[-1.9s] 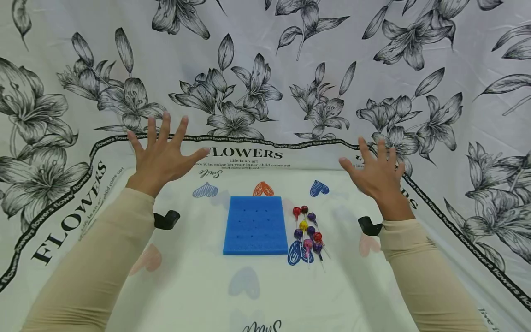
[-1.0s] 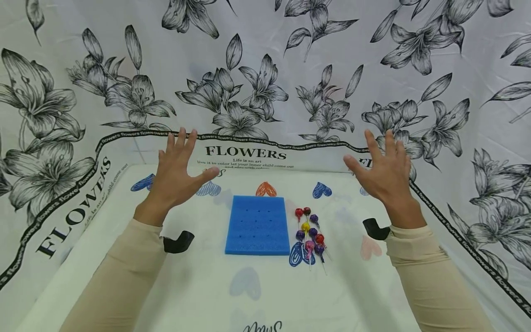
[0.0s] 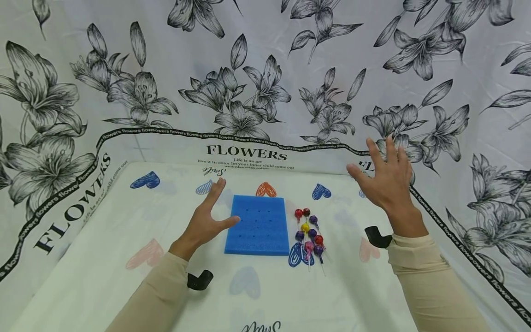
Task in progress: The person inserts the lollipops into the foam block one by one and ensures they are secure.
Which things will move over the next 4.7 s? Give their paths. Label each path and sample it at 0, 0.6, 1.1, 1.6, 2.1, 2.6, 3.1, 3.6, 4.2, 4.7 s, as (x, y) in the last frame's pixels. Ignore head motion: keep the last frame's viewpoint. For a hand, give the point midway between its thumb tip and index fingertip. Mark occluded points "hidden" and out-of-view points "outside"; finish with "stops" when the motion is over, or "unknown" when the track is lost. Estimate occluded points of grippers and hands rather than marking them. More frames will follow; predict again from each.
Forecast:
left hand: (225, 199) (232, 217) (232, 223) (234, 225) (234, 231) (234, 232) unknown

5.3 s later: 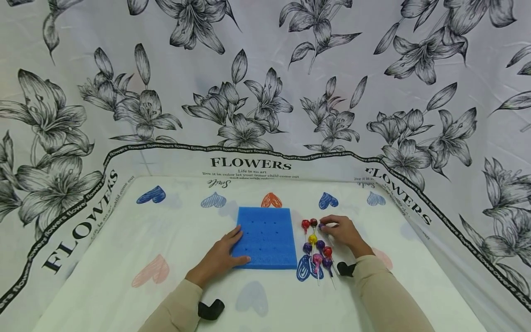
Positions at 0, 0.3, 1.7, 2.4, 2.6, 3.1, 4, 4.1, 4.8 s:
purple lollipop: (321, 227) (329, 219) (303, 178) (279, 176) (275, 179) (262, 191) (255, 206) (255, 207) (253, 214)
right hand: (316, 226) (322, 217) (299, 177) (276, 175) (270, 178) (257, 189) (248, 205) (248, 206) (245, 212)

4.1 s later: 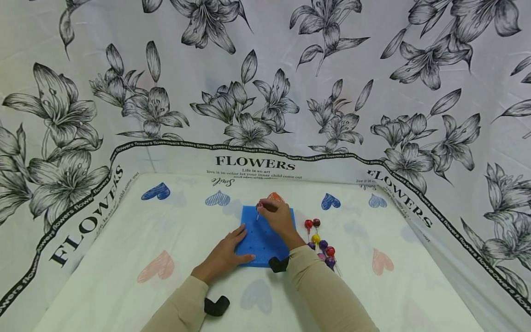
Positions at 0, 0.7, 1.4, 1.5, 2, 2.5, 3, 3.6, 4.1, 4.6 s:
right hand: (253, 205) (250, 210) (266, 190) (272, 185) (297, 178) (318, 182) (319, 196) (315, 210) (311, 217) (312, 220)

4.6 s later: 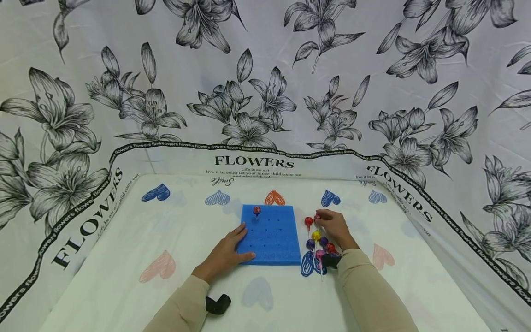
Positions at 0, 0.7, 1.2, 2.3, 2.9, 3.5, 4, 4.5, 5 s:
dark red-brown lollipop: (317, 219) (326, 210) (330, 193) (321, 167) (302, 171) (283, 187) (278, 194) (273, 201) (272, 207)
right hand: (311, 217) (322, 205) (325, 191) (317, 167) (298, 171) (278, 187) (272, 193) (267, 201) (265, 207)

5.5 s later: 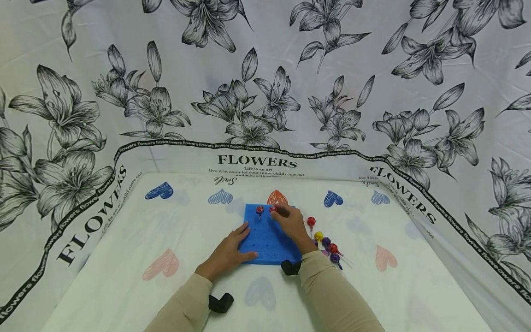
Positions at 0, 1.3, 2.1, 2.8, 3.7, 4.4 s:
bright red lollipop: (311, 222) (311, 222) (311, 222) (311, 222) (311, 221) (323, 199)
right hand: (267, 210) (304, 173) (324, 175) (312, 198) (306, 216) (318, 196)

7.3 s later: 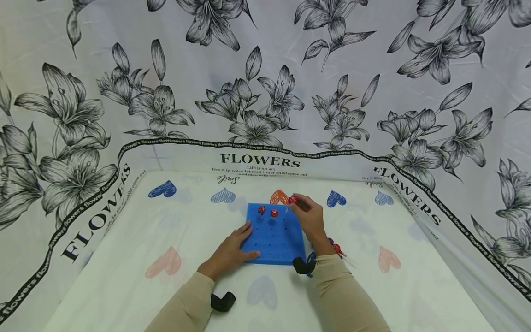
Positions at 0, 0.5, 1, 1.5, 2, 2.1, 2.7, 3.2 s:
bright red lollipop: (293, 200) (289, 206) (287, 210) stops
right hand: (286, 199) (283, 205) (281, 209) (281, 209) (294, 188) (297, 185) (323, 180) (331, 194)

